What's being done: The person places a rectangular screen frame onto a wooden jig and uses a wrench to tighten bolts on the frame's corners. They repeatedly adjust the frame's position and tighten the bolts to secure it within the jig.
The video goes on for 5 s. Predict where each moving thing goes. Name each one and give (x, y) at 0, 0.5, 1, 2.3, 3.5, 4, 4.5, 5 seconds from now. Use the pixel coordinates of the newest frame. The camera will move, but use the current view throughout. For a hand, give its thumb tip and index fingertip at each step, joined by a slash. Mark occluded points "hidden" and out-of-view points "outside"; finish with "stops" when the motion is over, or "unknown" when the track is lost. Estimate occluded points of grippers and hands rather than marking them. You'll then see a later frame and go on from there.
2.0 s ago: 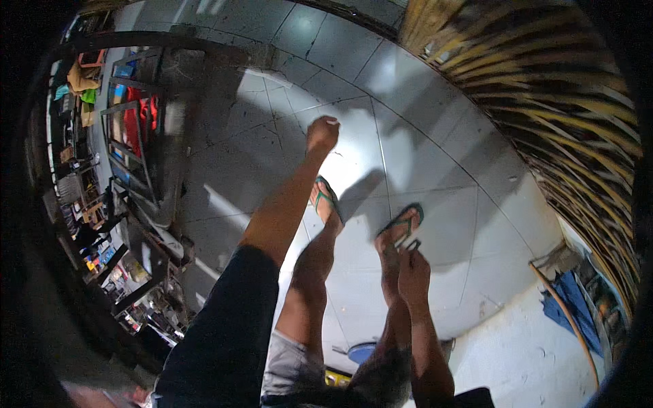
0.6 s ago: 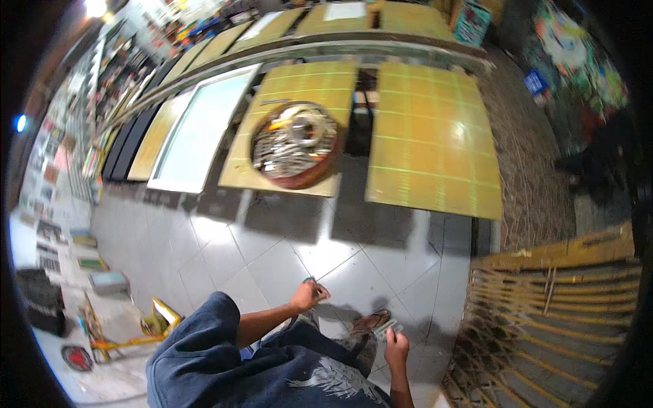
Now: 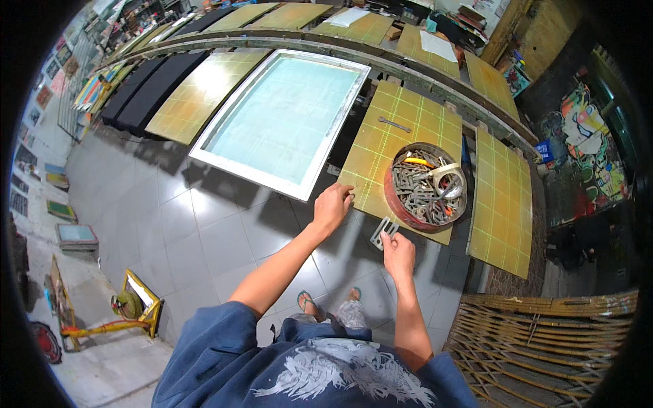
aluminum screen printing frame: (283, 118) (283, 118) (283, 118) (283, 118) (289, 115) (284, 117) (294, 113) (294, 113)
slotted metal bracket: (384, 233) (365, 181) (361, 166) stops
left hand: (351, 198)/(351, 189) (353, 185)/(351, 183) (273, 151)/(280, 154) (222, 132)/(222, 131) (211, 145)/(208, 153) (216, 129)/(219, 130) (322, 137)/(330, 140) (373, 162)/(381, 157)
right hand: (382, 233)/(390, 249) (369, 190)/(373, 199) (381, 191)/(384, 183) (407, 175)/(413, 174) (334, 162)/(352, 181) (359, 170)/(362, 169) (381, 178)/(383, 176) (372, 180)/(375, 171)

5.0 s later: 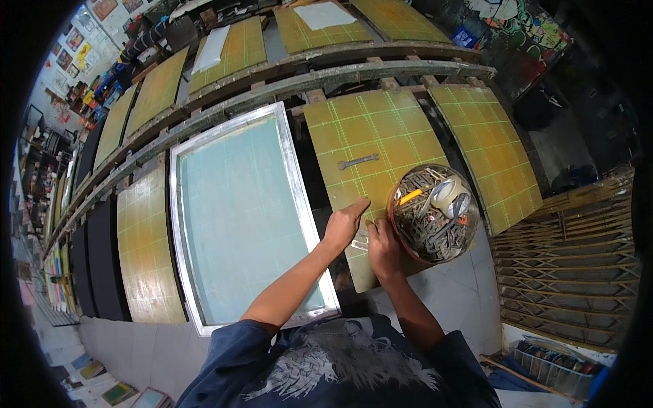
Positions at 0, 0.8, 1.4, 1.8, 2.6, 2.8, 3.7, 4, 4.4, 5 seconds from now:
aluminum screen printing frame: (245, 216) (243, 228) (241, 222) (249, 214) (255, 207) (254, 205) (251, 197) (247, 196) (247, 193) (244, 187)
small steel wrench: (358, 161) (344, 167) (302, 99) (274, 90) (263, 95) (261, 99) (303, 98) (288, 93) (272, 94) (300, 93)
left hand: (361, 214)/(366, 203) (181, 279)/(180, 271) (161, 248)/(164, 245) (173, 161)/(172, 163) (183, 145)/(181, 155) (184, 145)/(183, 155) (184, 143)/(183, 152) (182, 144)/(187, 155) (183, 144)/(189, 153) (174, 145)/(186, 149)
right hand: (374, 235)/(371, 225) (349, 169)/(343, 159) (309, 95)/(311, 90) (279, 87)/(279, 83) (267, 98)/(269, 96) (259, 99)/(270, 102) (318, 70)/(318, 89) (306, 58)/(305, 81) (275, 66)/(284, 83) (321, 62)/(313, 81)

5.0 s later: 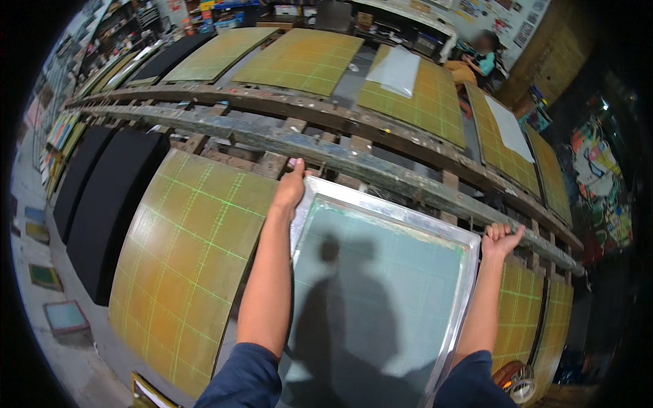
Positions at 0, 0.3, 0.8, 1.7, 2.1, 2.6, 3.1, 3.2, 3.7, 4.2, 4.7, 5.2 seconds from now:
small steel wrench: (488, 231) (454, 174) (322, 164) (284, 161) (347, 158) (460, 279) (461, 275) (460, 274) (460, 272) (465, 273) (461, 272) (458, 273)
left hand: (304, 159)/(310, 172) (303, 165)/(310, 174) (311, 169)/(315, 173) (312, 173)/(316, 170) (319, 172)/(319, 181) (323, 177)/(314, 186) (307, 175)/(299, 172) (307, 175)/(296, 170) (324, 171)/(301, 170) (317, 128)/(289, 149) (325, 143)/(293, 159) (465, 217)/(453, 217)
right hand: (525, 218)/(507, 230) (475, 137)/(463, 155) (322, 129)/(321, 142) (286, 140)/(290, 157) (381, 137)/(371, 164) (507, 254)/(490, 271) (506, 262)/(491, 269) (504, 263)/(490, 269) stops

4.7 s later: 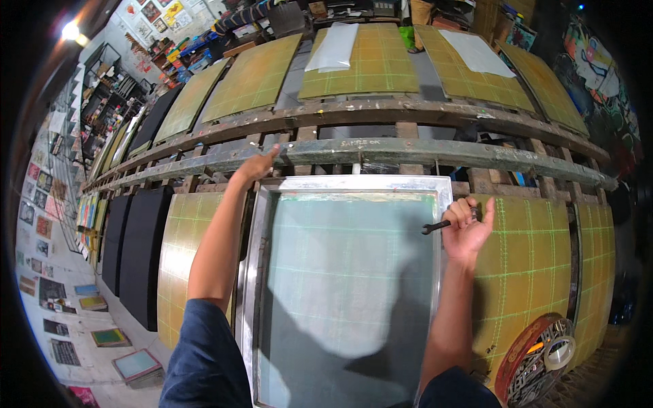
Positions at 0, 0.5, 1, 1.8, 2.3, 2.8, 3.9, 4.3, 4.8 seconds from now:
small steel wrench: (444, 223) (439, 225) (438, 224) (438, 221) (437, 221) (435, 221) (437, 221) (452, 215) (488, 185)
left hand: (277, 145)/(263, 167) (438, 162)/(430, 166) (436, 171)/(424, 166) (435, 162)/(421, 167) (435, 174)/(416, 167) (433, 174)/(414, 169) (440, 167)/(423, 171) (414, 148)/(400, 162) (259, 191)/(248, 190)
right hand: (493, 198)/(475, 205) (490, 199)/(474, 208) (490, 199)/(474, 206) (486, 199)/(471, 205) (485, 199)/(470, 205) (482, 198)/(469, 205) (486, 198)/(472, 205) (491, 199)/(481, 200) (500, 187)/(495, 182)

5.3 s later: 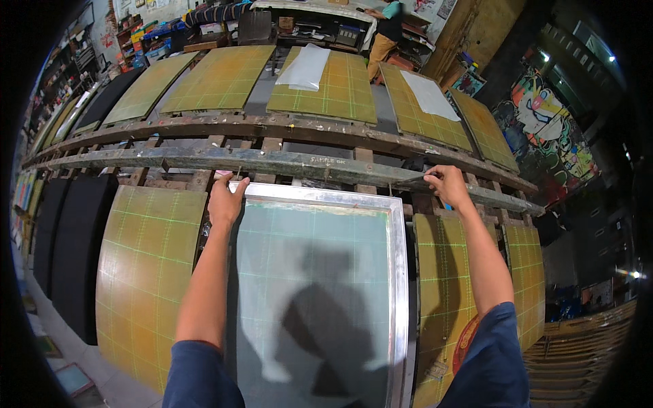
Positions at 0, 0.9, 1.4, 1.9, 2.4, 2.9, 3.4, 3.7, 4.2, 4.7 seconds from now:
small steel wrench: (416, 180) (416, 180) (381, 170) (413, 181) (415, 192) (387, 175) (414, 175) (413, 184) (380, 171) (415, 183)
right hand: (425, 179)/(427, 177) (417, 181)/(422, 180) (384, 164)/(386, 160) (425, 175)/(426, 174) (421, 191)/(423, 192) (386, 171)/(391, 164) (427, 165)/(429, 160) (425, 178)/(425, 175) (383, 174)/(381, 165) (428, 174)/(435, 166)

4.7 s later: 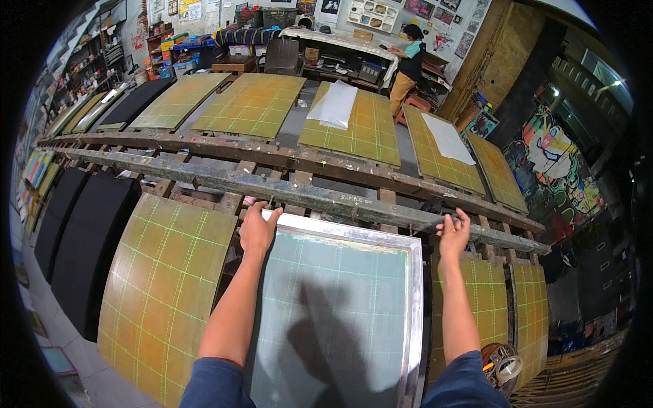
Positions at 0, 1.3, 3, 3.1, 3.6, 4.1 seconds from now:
small steel wrench: (434, 224) (433, 229) (427, 227) (425, 223) (383, 194) (294, 194)
right hand: (446, 216)/(453, 209) (452, 225)/(456, 223) (443, 220)/(446, 217) (440, 216)/(443, 213) (378, 193)/(381, 187) (301, 187)/(308, 187)

